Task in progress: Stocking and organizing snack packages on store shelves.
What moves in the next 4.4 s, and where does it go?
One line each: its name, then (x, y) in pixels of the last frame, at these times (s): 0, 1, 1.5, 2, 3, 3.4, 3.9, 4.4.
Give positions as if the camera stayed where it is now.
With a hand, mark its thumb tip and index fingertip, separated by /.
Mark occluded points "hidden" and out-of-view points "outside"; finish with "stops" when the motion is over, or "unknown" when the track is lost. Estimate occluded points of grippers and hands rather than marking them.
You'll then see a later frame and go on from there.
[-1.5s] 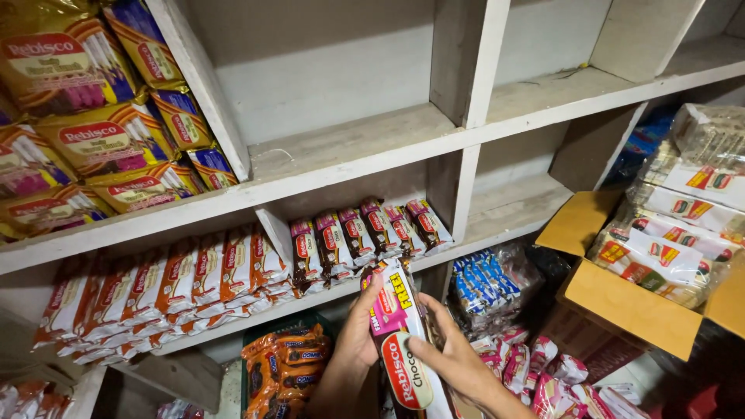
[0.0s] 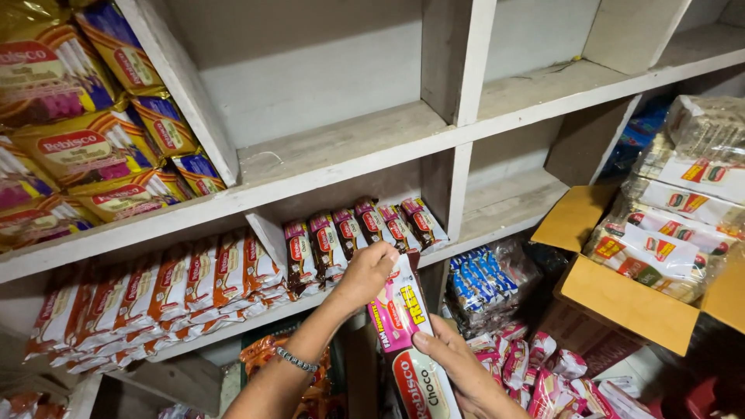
Rebisco Choco snack pack, brown and white with pink top: (413, 353) (418, 359) (423, 354) (419, 356) (432, 355) (437, 358) (431, 333) (409, 299)
left hand: (397, 258)/(395, 265) (416, 259)/(411, 265) (380, 236)/(386, 262) (378, 267)/(374, 271) (430, 369)/(430, 343) (438, 375)/(438, 347) (421, 327)/(436, 326) (403, 302)/(412, 292)
right hand: (414, 337)/(403, 324) (422, 337)/(404, 327) (430, 336)/(412, 321) (426, 334)/(410, 325) (449, 293)/(440, 286) (439, 298)/(438, 279) (425, 270)/(429, 250) (424, 297)/(431, 265)

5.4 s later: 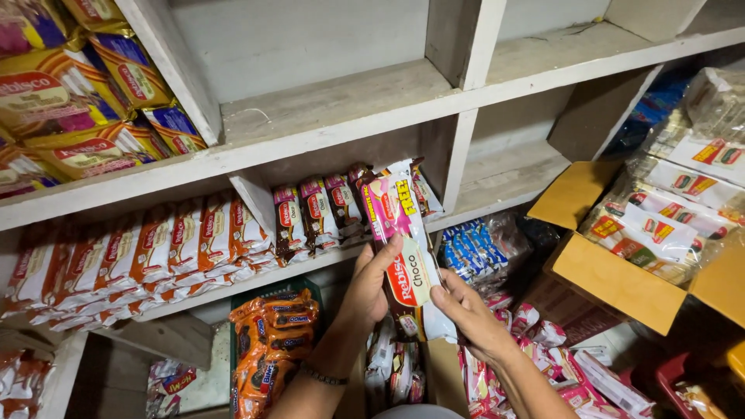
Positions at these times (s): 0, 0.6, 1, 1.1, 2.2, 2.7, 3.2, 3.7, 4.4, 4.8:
Rebisco Choco snack pack, brown and white with pink top: (406, 254) (413, 244) (412, 246) (413, 247) (423, 256) (427, 261) (431, 255) (431, 253) (441, 273) (449, 273)
left hand: (395, 238)/(400, 232) (402, 228)/(411, 224) (401, 231)/(409, 227) (401, 231)/(408, 225) (412, 241)/(418, 230) (416, 246)/(421, 236) (432, 266)/(427, 238) (426, 260)/(428, 243) (432, 315)/(434, 310) (444, 318)/(444, 311)
right hand: (433, 290)/(420, 274) (428, 333)/(430, 267) (429, 337)/(433, 269) (432, 316)/(434, 271) (453, 279)/(434, 266) (443, 285)/(435, 269) (451, 277)/(442, 263) (442, 284)/(442, 257) (445, 277)/(442, 275) (458, 279)/(448, 280)

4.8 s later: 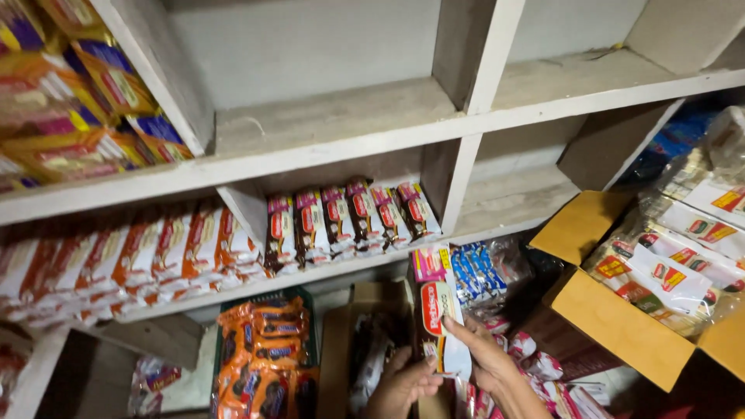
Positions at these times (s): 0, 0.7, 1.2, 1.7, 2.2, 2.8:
Rebisco Choco snack pack, brown and white with pink top: (440, 311) (438, 270) (436, 278) (414, 232) (394, 202) (390, 201)
left hand: (430, 360)/(432, 350) (410, 336)/(422, 344) (422, 337)/(415, 333) (417, 269)/(411, 260) (407, 241)/(390, 226) (419, 248)/(408, 224)
right hand: (448, 320)/(439, 318) (451, 282)/(441, 278) (444, 283)/(438, 279) (420, 235)/(427, 238) (399, 199)/(405, 199) (393, 188)/(403, 181)

